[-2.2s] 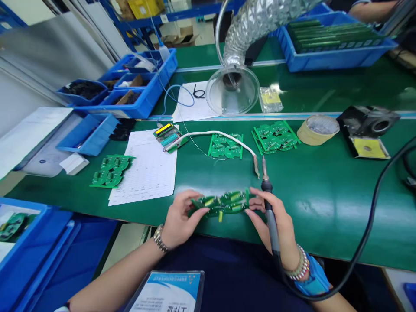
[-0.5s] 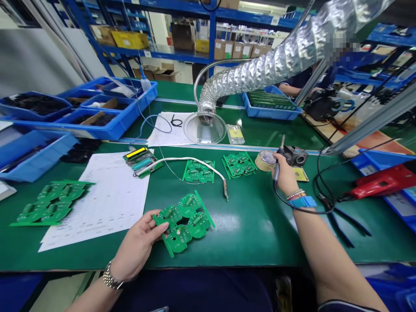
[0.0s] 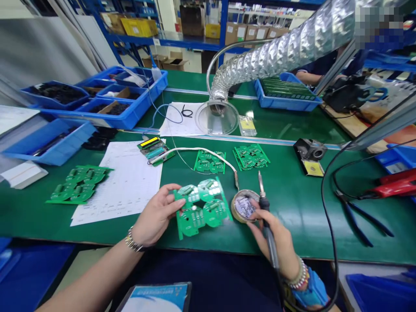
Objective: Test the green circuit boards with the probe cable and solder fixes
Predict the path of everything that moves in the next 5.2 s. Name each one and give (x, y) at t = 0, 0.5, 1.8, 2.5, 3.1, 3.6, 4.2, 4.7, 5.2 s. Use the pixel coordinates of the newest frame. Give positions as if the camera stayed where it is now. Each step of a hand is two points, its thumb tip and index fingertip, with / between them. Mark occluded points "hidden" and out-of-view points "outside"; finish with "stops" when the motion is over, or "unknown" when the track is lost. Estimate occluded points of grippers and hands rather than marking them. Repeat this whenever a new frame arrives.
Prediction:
green four-section circuit board panel: (202, 207) (232, 208) (239, 207) (238, 207) (239, 207) (240, 207) (240, 206) (241, 207) (238, 206)
soldering iron: (267, 221) (274, 232) (289, 264) (287, 263) (287, 261) (287, 260) (287, 259) (290, 253) (277, 236)
left hand: (187, 200)/(181, 190) (220, 200)/(215, 189) (230, 210)/(228, 206) stops
right hand: (254, 223)/(255, 212) (255, 225)/(261, 210) (267, 248)/(257, 240) (266, 247)/(257, 238) (267, 248)/(258, 239) (267, 245)/(259, 237) (267, 246)/(259, 236) (273, 244)/(270, 232) (261, 229)/(263, 215)

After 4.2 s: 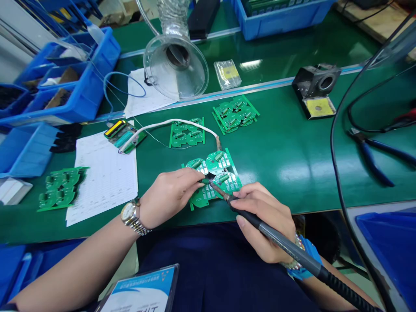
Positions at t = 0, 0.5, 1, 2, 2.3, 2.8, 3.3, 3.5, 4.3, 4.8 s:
green four-section circuit board panel: (211, 179) (213, 179) (213, 179) (212, 179) (211, 178) (205, 179) (207, 177) (202, 179) (199, 181) (199, 181)
soldering iron: (266, 231) (268, 225) (260, 202) (259, 202) (258, 202) (259, 204) (283, 199) (307, 175) (334, 130) (294, 203)
thin solder wire: (160, 142) (160, 142) (160, 142) (160, 142) (160, 142) (160, 142) (160, 142) (160, 142) (150, 141) (153, 145)
left hand: (203, 183)/(205, 181) (203, 183)/(205, 180) (203, 183)/(204, 181) (199, 186)/(201, 186) (196, 193)/(202, 184) (195, 191)/(203, 185) (197, 192)/(204, 185) (193, 190)/(201, 183) (164, 151)/(170, 149) (175, 152)/(177, 155)
right hand: (244, 218)/(231, 209) (250, 216)/(241, 204) (243, 197)/(239, 183) (244, 196)/(239, 183) (244, 197)/(238, 183) (244, 198)/(237, 184) (259, 191)/(260, 177) (286, 162)/(285, 151) (321, 119)/(319, 112) (274, 195)/(269, 181)

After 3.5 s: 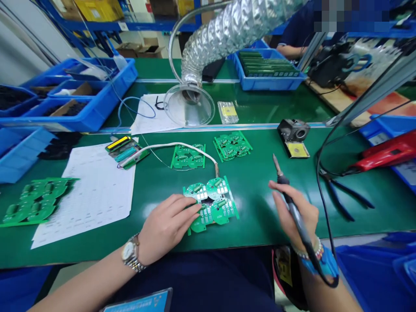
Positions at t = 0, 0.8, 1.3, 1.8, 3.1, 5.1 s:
green four-section circuit board panel: (209, 204) (207, 206) (207, 206) (207, 206) (207, 206) (188, 202)
soldering iron: (291, 206) (310, 170) (281, 232) (256, 253) (262, 248) hidden
thin solder wire: (162, 162) (154, 160) (158, 164) (153, 184) (162, 190) (148, 172)
left hand: (194, 213)/(202, 206) (166, 170)/(170, 168) (176, 173)/(177, 176) (197, 202)/(197, 206) (202, 211)/(196, 218) (184, 236)/(171, 187)
right hand: (275, 194)/(274, 184) (299, 160)/(298, 155) (266, 222)/(263, 210) (244, 243)/(234, 235) (248, 240)/(238, 233) unknown

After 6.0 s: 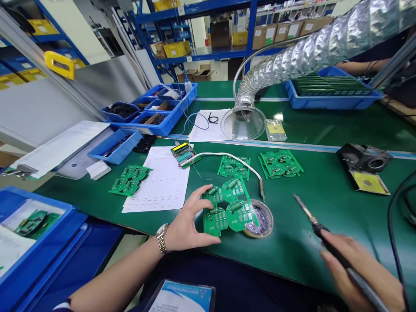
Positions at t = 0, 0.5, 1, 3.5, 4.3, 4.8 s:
green four-section circuit board panel: (229, 206) (229, 201) (225, 203) (218, 209) (222, 208) (213, 198)
soldering iron: (338, 253) outside (376, 163) stops
blue-handled cutting pliers: outside outside outside hidden hidden (244, 231)
left hand: (219, 239)/(214, 208) (218, 219)/(215, 205) (217, 222)/(212, 209) (216, 232)/(213, 195) (221, 232)/(221, 200) (197, 189)/(227, 193)
right hand: (327, 252)/(324, 236) outside (350, 164)/(350, 172) unknown

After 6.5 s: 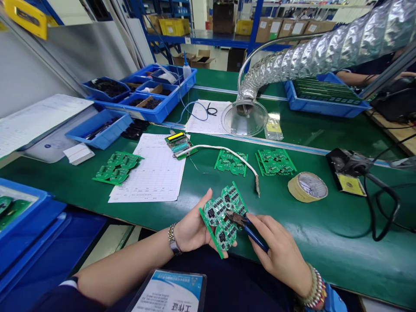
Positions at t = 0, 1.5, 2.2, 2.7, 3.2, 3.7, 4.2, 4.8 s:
green four-section circuit board panel: (224, 218) (231, 213) (221, 201) (225, 216) (226, 215) (232, 215) (234, 225) (237, 227)
blue-handled cutting pliers: (250, 230) (275, 230) (385, 249) (381, 242) stops
left hand: (210, 189)/(241, 215) (218, 187)/(246, 214) (204, 190)/(232, 196) (216, 248)/(228, 204) (217, 239)/(226, 204) (220, 242)/(229, 208) (218, 261)/(227, 210) (219, 261)/(230, 216)
right hand: (256, 237)/(246, 216) (279, 237)/(271, 219) (394, 247)/(408, 236) (289, 234)/(286, 225) (284, 231)/(280, 223) (282, 232)/(278, 223) (276, 229)/(269, 217) (277, 229)/(269, 218)

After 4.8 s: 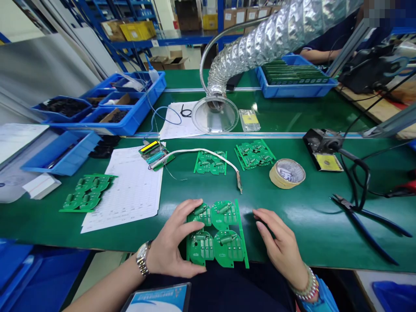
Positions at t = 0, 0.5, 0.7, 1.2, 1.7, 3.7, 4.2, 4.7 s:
green four-section circuit board panel: (216, 233) (188, 207) (188, 208) (187, 205) (187, 204) (187, 207) (188, 208) (191, 207)
blue-handled cutting pliers: (364, 222) (364, 222) (364, 222) (364, 222) (364, 222) (364, 222) (364, 222) (308, 228)
left hand: (202, 273)/(205, 224) (156, 205)/(194, 207) (157, 203)/(195, 208) (163, 200)/(194, 201) (163, 200)/(194, 201) (163, 200)/(200, 201) (163, 198)/(205, 200) (166, 196)/(206, 200)
right hand: (260, 224)/(251, 215) (259, 226)/(252, 214) (259, 226)/(251, 215) (257, 226)/(250, 216) (257, 229)/(251, 218) (295, 222)/(293, 207) unknown

